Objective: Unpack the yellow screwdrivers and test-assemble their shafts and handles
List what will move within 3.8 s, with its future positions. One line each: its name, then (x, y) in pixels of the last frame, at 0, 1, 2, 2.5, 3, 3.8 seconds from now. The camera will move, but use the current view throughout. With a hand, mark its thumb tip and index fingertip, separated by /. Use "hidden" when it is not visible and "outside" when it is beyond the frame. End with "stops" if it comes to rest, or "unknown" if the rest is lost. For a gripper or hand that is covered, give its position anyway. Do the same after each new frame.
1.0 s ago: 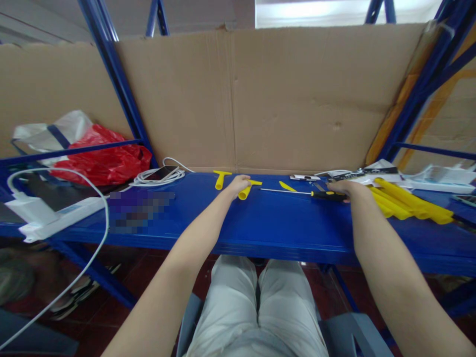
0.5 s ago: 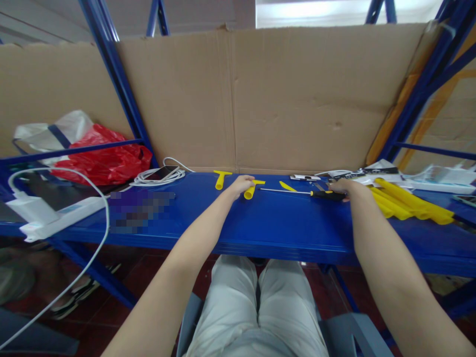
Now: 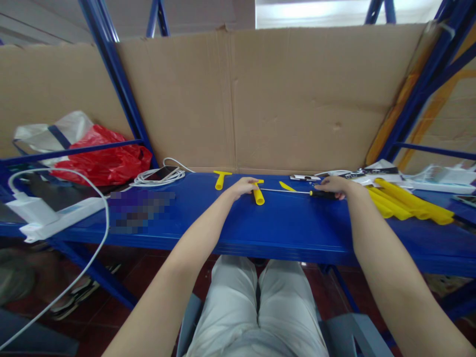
black and white packaging card: (301, 178) (301, 178) (301, 178) (301, 172) (289, 145) (274, 170)
left hand: (258, 188)/(261, 183) (261, 191)/(263, 191) (262, 193)/(264, 191) (262, 192)/(264, 190) (259, 179)/(257, 172) (264, 170)/(267, 174)

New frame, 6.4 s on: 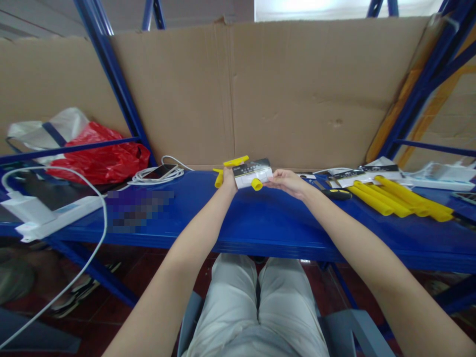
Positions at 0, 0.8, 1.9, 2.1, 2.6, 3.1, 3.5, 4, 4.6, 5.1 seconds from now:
yellow long-handled scraper: (248, 175) (258, 194) (272, 194) (276, 196) (282, 198) (281, 201) (282, 203) (283, 201) (280, 201) (279, 201)
black and white packaging card: (253, 174) (255, 172) (264, 168) (265, 169) (268, 173) (263, 179) (257, 184) (256, 185) (253, 189) (255, 191)
left hand: (237, 156)/(242, 158) (248, 165)/(256, 163) (254, 167)/(256, 165) (257, 169)/(257, 168) (259, 172)/(259, 175) (253, 177)/(254, 171) (250, 177)/(252, 170) (249, 178)/(251, 170) (248, 184)/(249, 179) (251, 187)/(254, 185)
right hand: (265, 179)/(274, 178) (267, 177)/(275, 176) (277, 169)/(281, 169) (278, 171)/(283, 168) (279, 174)/(282, 169) (269, 179)/(273, 173) (264, 193)/(263, 184) (266, 193)/(258, 190) (265, 197)/(256, 196) (266, 197)/(256, 197)

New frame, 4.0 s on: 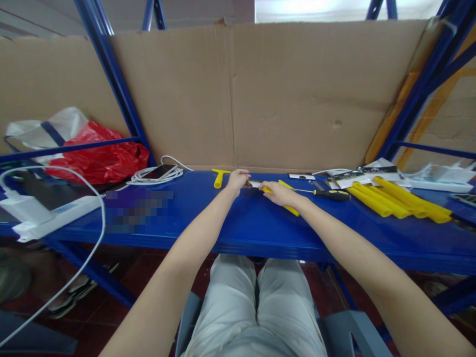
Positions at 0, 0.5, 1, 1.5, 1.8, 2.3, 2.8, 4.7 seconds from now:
yellow long-handled scraper: (283, 202) (279, 202) (278, 202) (305, 190) (365, 150) (380, 171) (396, 194) (396, 194)
yellow long-handled scraper: (219, 178) (219, 178) (219, 178) (219, 178) (219, 178) (219, 178) (219, 178) (246, 188)
black and white packaging card: (255, 185) (252, 189) (254, 192) (266, 191) (324, 146) (343, 160) (364, 175) (364, 175)
left hand: (249, 178)/(250, 171) (247, 185)/(248, 179) (250, 187)/(254, 185) (251, 184)/(254, 185) (251, 187)/(254, 185) (252, 188)/(255, 187) (253, 190)/(256, 188) (251, 193)/(253, 183)
right hand: (265, 194)/(258, 191) (264, 198)/(255, 196) (265, 197)/(255, 197) (291, 198)/(276, 196) (347, 151)/(332, 147) unknown

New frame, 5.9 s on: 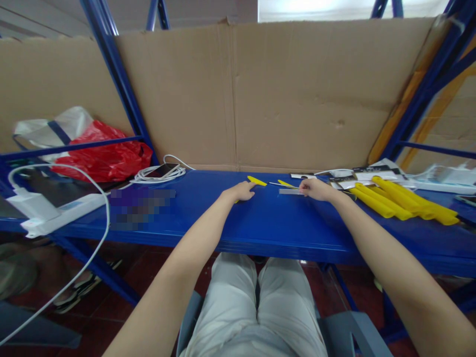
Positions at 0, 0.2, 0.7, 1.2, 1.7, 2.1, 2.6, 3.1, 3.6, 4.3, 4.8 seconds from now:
thin metal scraper blade: (290, 191) (291, 193) (293, 193) (283, 187) (283, 185) (286, 184) (279, 185) (274, 183) (275, 180) (276, 180) (280, 179)
left hand: (253, 192)/(256, 184) (252, 192)/(257, 184) (248, 191)/(254, 180) (254, 192)/(258, 183) (257, 191)/(258, 187) (260, 190)/(260, 187) (262, 188)/(262, 187) (259, 192)/(265, 185) (259, 189)/(265, 182) (265, 188)/(276, 180) (272, 184)/(279, 177)
right hand: (301, 191)/(301, 193) (301, 196)/(302, 197) (302, 196)/(303, 199) (291, 189)/(291, 192) (285, 189)/(289, 192) (287, 189)/(289, 192) (279, 189)/(283, 191) (276, 187)/(283, 189) (273, 187)/(281, 189) (274, 186)/(283, 184) (280, 175)/(280, 179)

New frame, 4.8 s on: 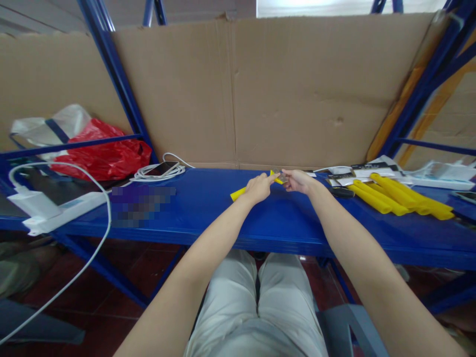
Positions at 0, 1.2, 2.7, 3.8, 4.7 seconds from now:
thin metal scraper blade: (279, 177) (287, 182) (279, 179) (279, 181) hidden
small yellow clamp plate: hidden hidden hidden (297, 165) (276, 182)
left hand: (271, 182)/(278, 174) (278, 187)/(287, 180) (269, 182)/(274, 176) (270, 185)/(274, 173) (271, 188)/(270, 169)
right hand: (279, 172)/(279, 177) (280, 173)/(279, 175) (282, 184)/(286, 181) (295, 163)/(295, 161) (270, 177)/(280, 179)

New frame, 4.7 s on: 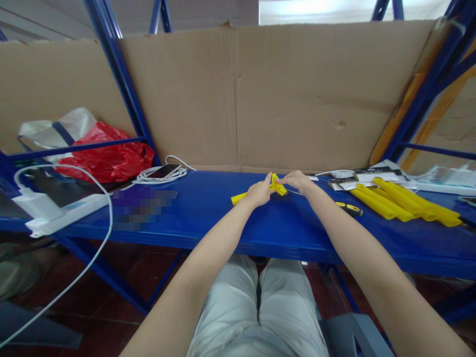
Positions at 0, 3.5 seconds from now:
left hand: (272, 191)/(271, 173) (278, 196)/(283, 190)
right hand: (272, 181)/(282, 182) (305, 182)/(304, 182)

